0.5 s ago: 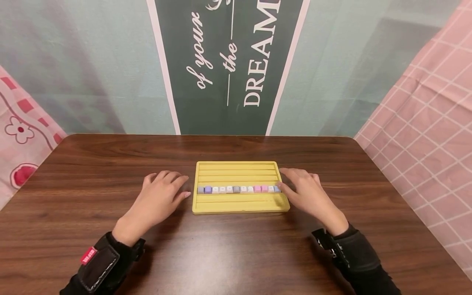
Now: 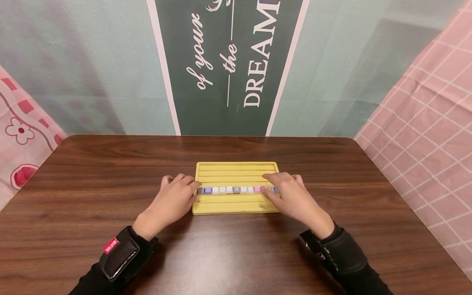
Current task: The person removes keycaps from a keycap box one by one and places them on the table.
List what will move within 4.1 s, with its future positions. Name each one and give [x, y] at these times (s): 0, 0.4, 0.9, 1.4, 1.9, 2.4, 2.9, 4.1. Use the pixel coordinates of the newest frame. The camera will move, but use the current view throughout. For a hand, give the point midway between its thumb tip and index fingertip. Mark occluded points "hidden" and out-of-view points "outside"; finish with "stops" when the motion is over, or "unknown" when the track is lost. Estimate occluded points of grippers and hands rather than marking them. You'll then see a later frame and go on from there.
gray keycap: [201, 191] [201, 191] [202, 191] [202, 190] [202, 191] [198, 194] [201, 208] [199, 219]
left hand: [202, 194] [204, 193] [205, 192] [205, 193] [204, 194] [200, 200] [203, 216] [200, 223]
right hand: [267, 186] [257, 191] [251, 200] [251, 202] [252, 202] [251, 202] [247, 209] [243, 218]

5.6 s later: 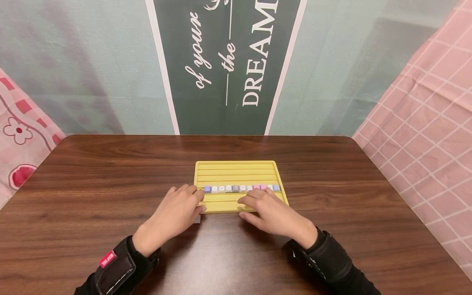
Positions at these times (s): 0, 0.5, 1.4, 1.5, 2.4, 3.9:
left hand: [205, 209] [207, 196] [210, 193] [210, 193] [209, 193] [209, 199]
right hand: [244, 213] [247, 206] [256, 197] [257, 197] [261, 194] [254, 201]

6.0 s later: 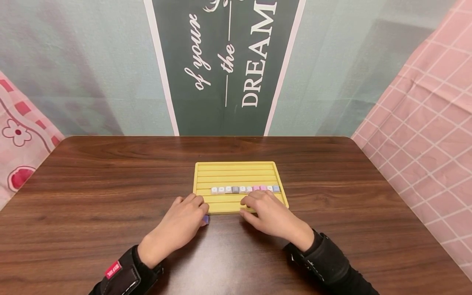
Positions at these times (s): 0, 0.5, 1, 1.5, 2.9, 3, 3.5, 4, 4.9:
left hand: [207, 222] [209, 221] [208, 213] [211, 200] [216, 193] stops
right hand: [245, 212] [244, 212] [247, 209] [254, 200] [284, 186] [286, 188] [290, 194] stops

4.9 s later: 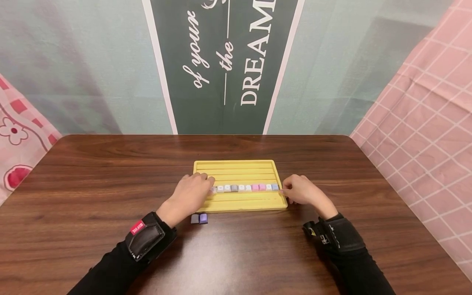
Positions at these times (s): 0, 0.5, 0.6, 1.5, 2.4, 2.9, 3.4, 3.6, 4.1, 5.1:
white keycap: [214, 189] [214, 199] [215, 201] [216, 220] [215, 218] stops
left hand: [215, 192] [216, 202] [217, 203] [217, 222] [216, 220] [215, 219] [216, 219] [218, 217] [219, 205] [220, 191]

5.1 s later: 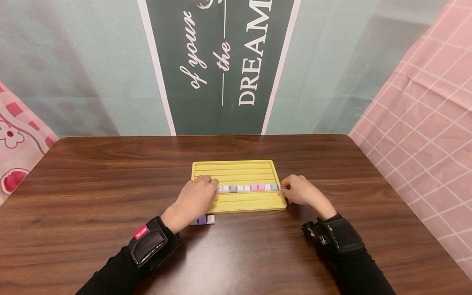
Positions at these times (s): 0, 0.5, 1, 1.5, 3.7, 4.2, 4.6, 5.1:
white keycap: [220, 189] [221, 189] [221, 189] [222, 189] [220, 193] [221, 203] [224, 214] [222, 219]
left hand: [219, 192] [220, 191] [222, 191] [222, 190] [221, 196] [224, 204] [225, 215] [224, 221]

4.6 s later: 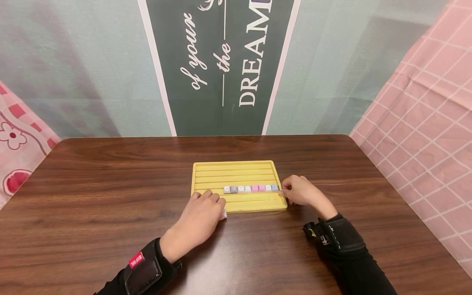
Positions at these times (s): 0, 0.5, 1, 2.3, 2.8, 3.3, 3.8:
left hand: [225, 216] [224, 221] [223, 222] [223, 219] [224, 216] [224, 211] [224, 206]

